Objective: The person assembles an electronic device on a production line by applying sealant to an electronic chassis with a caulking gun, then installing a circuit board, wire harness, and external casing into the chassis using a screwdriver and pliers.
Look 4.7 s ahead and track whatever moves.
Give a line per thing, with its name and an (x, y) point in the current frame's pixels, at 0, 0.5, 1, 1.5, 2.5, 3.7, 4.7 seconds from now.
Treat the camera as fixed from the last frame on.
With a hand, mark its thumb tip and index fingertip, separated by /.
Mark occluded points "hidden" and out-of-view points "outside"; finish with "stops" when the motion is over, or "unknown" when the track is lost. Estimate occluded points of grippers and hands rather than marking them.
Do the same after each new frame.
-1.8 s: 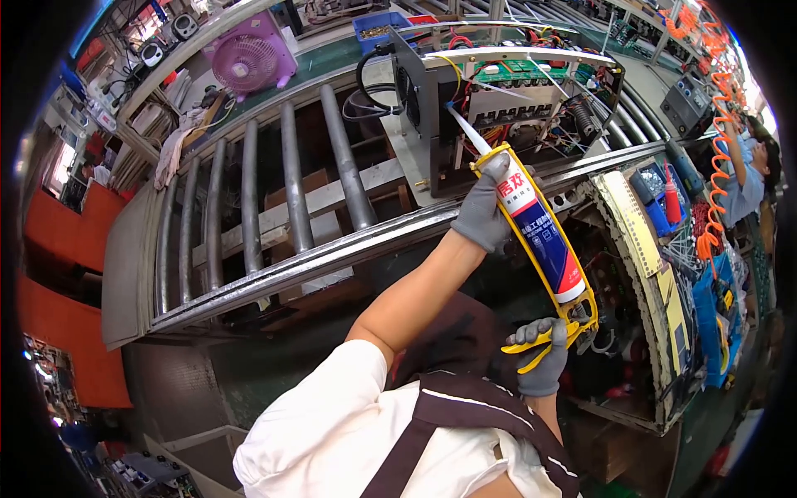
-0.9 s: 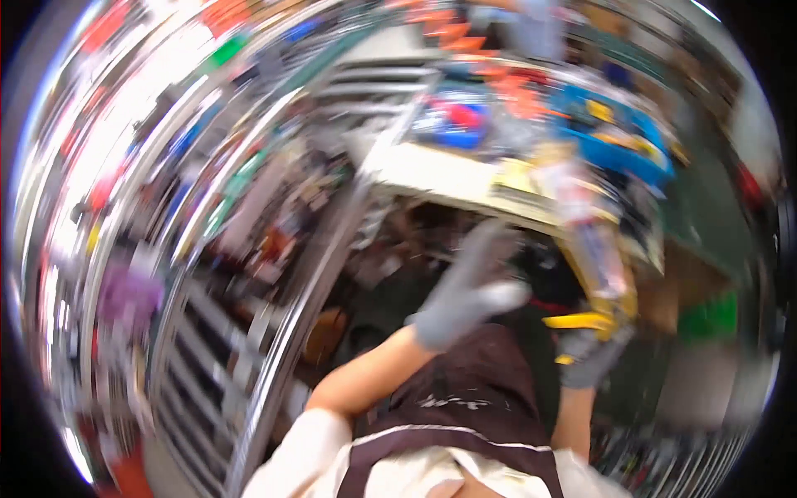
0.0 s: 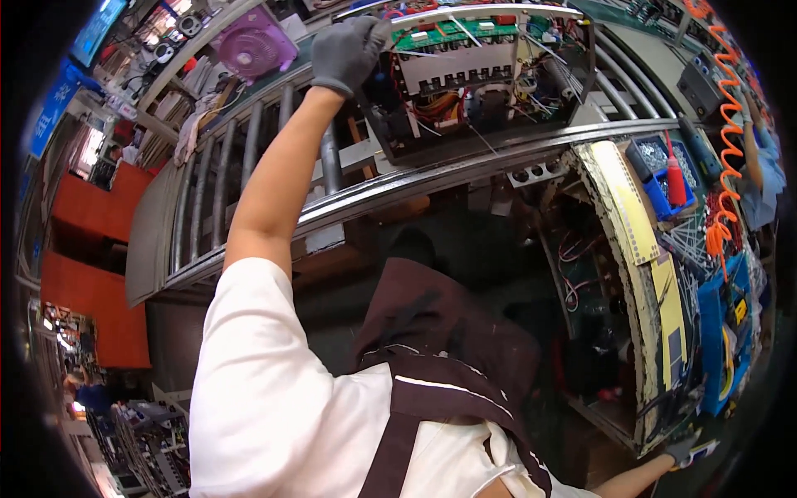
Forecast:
open black welder chassis: (473, 85) (445, 86) (412, 87) (395, 90) (409, 85) (426, 71) (419, 78)
red plastic stool: hidden hidden (448, 338) (476, 325) hidden hidden hidden
left hand: (389, 27)/(377, 25) (344, 34)/(341, 36) (269, 70)/(279, 77) (256, 85)/(261, 97) (264, 67)/(275, 71) (385, 11)/(378, 27) (621, 233)/(628, 228)
right hand: (700, 434)/(697, 428) (545, 332)/(543, 326) (431, 338)/(428, 343) (453, 328)/(447, 333) (527, 100)/(542, 93) (466, 107)/(502, 90) (670, 259)/(675, 253)

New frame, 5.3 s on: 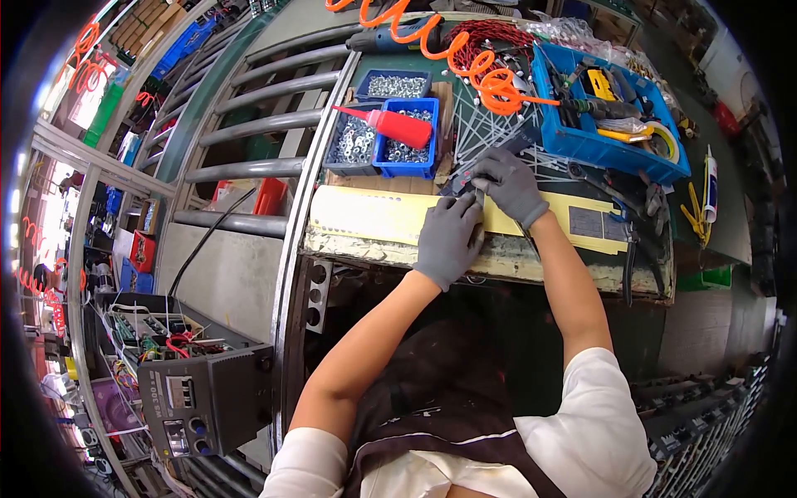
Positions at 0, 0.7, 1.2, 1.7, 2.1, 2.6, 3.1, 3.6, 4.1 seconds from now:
thin dark label strip: (461, 182) (411, 250) (361, 317) (312, 408) (318, 414) (331, 412) (327, 409) (323, 406) (320, 403)
white label backing strip: hidden hidden (400, 353) (376, 384) (363, 402) (348, 420) (342, 433) hidden hidden
left hand: (478, 227)/(478, 202) (488, 229)/(485, 209) (395, 363)/(397, 354) (312, 412)/(317, 410) (313, 416)/(322, 414) (324, 420)/(328, 418) (335, 451)/(341, 450) outside (350, 460)/(348, 458)
right hand: (479, 181)/(480, 173) (443, 237)/(443, 226) (369, 313)/(362, 302) (318, 413)/(310, 407) (326, 414)/(317, 409) (331, 409)/(326, 406) (341, 324)/(338, 323) (331, 363)/(331, 358) (332, 397)/(324, 393)

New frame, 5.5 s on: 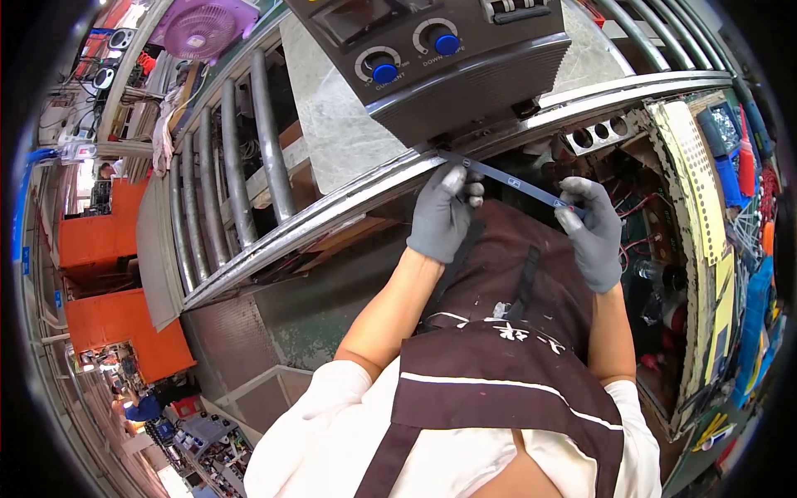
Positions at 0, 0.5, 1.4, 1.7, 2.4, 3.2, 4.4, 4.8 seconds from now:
thin dark label strip: (513, 182) (518, 179) (495, 123) (493, 121) stops
left hand: (457, 169)/(466, 166) (454, 164)/(459, 164) (425, 149)/(435, 144) (423, 151)/(431, 147) (416, 150)/(426, 142) (416, 150)/(426, 143) (419, 148)/(427, 143) (422, 146)/(433, 144)
right hand: (564, 211)/(566, 182) (565, 203)/(573, 171) (560, 106)/(571, 90) (553, 102)/(560, 84) (547, 98)/(553, 83) (547, 99)/(550, 87) (549, 96)/(553, 84) (551, 93)/(555, 85)

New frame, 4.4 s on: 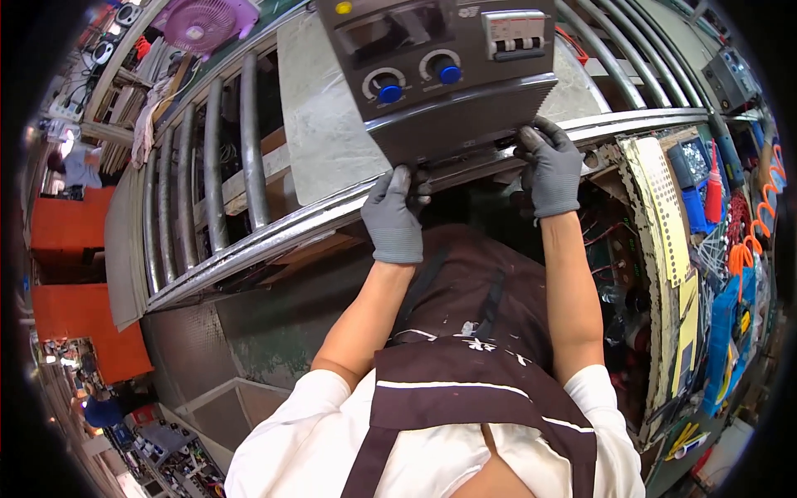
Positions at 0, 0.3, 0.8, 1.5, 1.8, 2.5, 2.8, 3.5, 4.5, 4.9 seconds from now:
left hand: (399, 169)/(406, 164) (402, 167)/(412, 166) (399, 167)/(408, 168) (431, 168)/(436, 164) (447, 148)/(439, 138) (442, 151)/(436, 141) (393, 168)/(398, 166) (388, 169)/(381, 168) (364, 169)/(369, 160) (372, 197)/(376, 187)
right hand: (526, 128)/(530, 117) (528, 126)/(532, 118) (527, 127)/(532, 115) (523, 127)/(526, 115) (523, 127)/(527, 113) (512, 128)/(523, 110) (539, 126)/(534, 115) (517, 141)/(528, 120) (530, 143)/(526, 120) (534, 149)/(523, 123)

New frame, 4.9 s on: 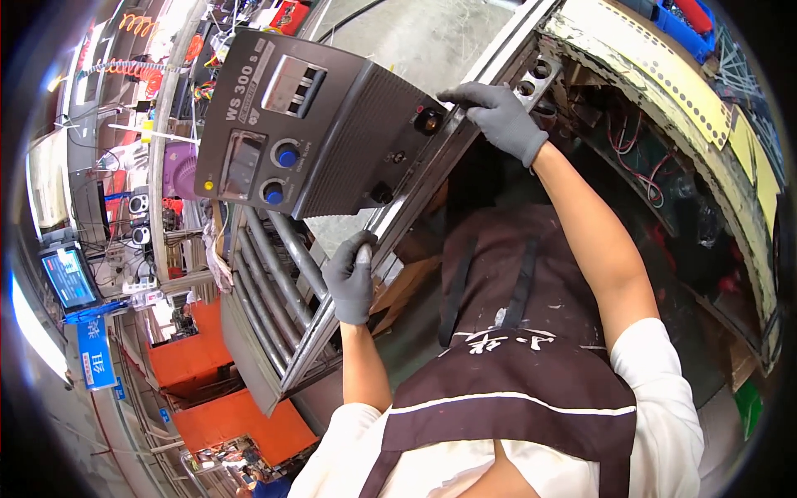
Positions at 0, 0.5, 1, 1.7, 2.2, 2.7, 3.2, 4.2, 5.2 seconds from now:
open black welder chassis: (293, 124) (295, 124) (280, 129) (298, 121) (297, 106) (296, 102) (296, 102) (296, 102) (291, 127)
metal tweezers: hidden hidden hidden hidden (765, 165) (761, 160) (712, 105) (485, 105) (253, 193)
left hand: (364, 247)/(365, 236) (240, 248)/(232, 219) (213, 200)/(203, 194) (195, 201)/(211, 190) (198, 185)/(192, 186) (254, 134)/(223, 130) (669, 137)/(668, 85) (540, 167)/(530, 134) (248, 211)/(234, 220)
right hand: (472, 111)/(444, 97) (415, 105)/(407, 71) (383, 146)/(393, 100) (347, 273)/(316, 218) (568, 136)/(569, 106) (756, 171)/(761, 176) (721, 118)/(724, 118) (539, 96)/(543, 116) (270, 190)/(282, 195)

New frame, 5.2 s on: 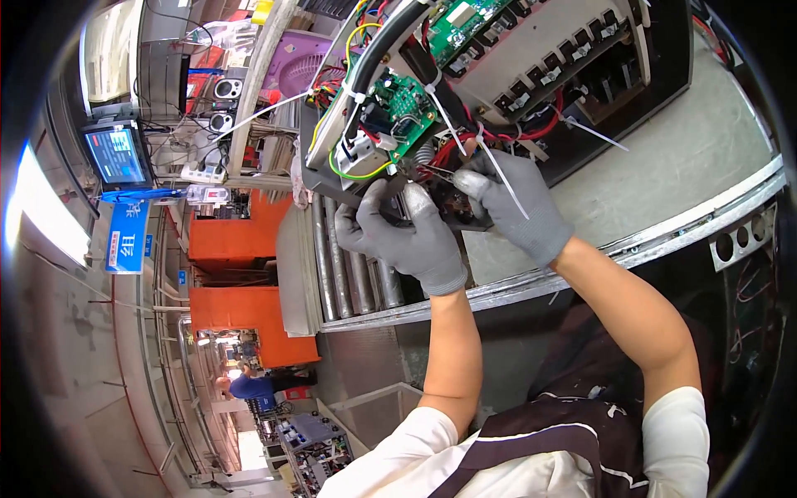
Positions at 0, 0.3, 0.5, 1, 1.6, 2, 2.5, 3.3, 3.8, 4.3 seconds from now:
open black welder chassis: (492, 87) (492, 81) (498, 77) (509, 84) (526, 91) (518, 91) (525, 73) (507, 49) (545, 47) (580, 120)
left hand: (409, 186)/(380, 186) (405, 190)/(378, 186) (402, 192)/(383, 190) (393, 54)/(354, 75) (376, 40)/(356, 88) (375, 51)/(353, 90) (385, 44)/(356, 82) (402, 80)/(360, 92) (360, 143)/(331, 133) (342, 181)/(317, 177)
right hand: (457, 175)/(467, 187) (460, 179)/(471, 173) (483, 184)/(493, 177) (756, 328)/(760, 311) unknown

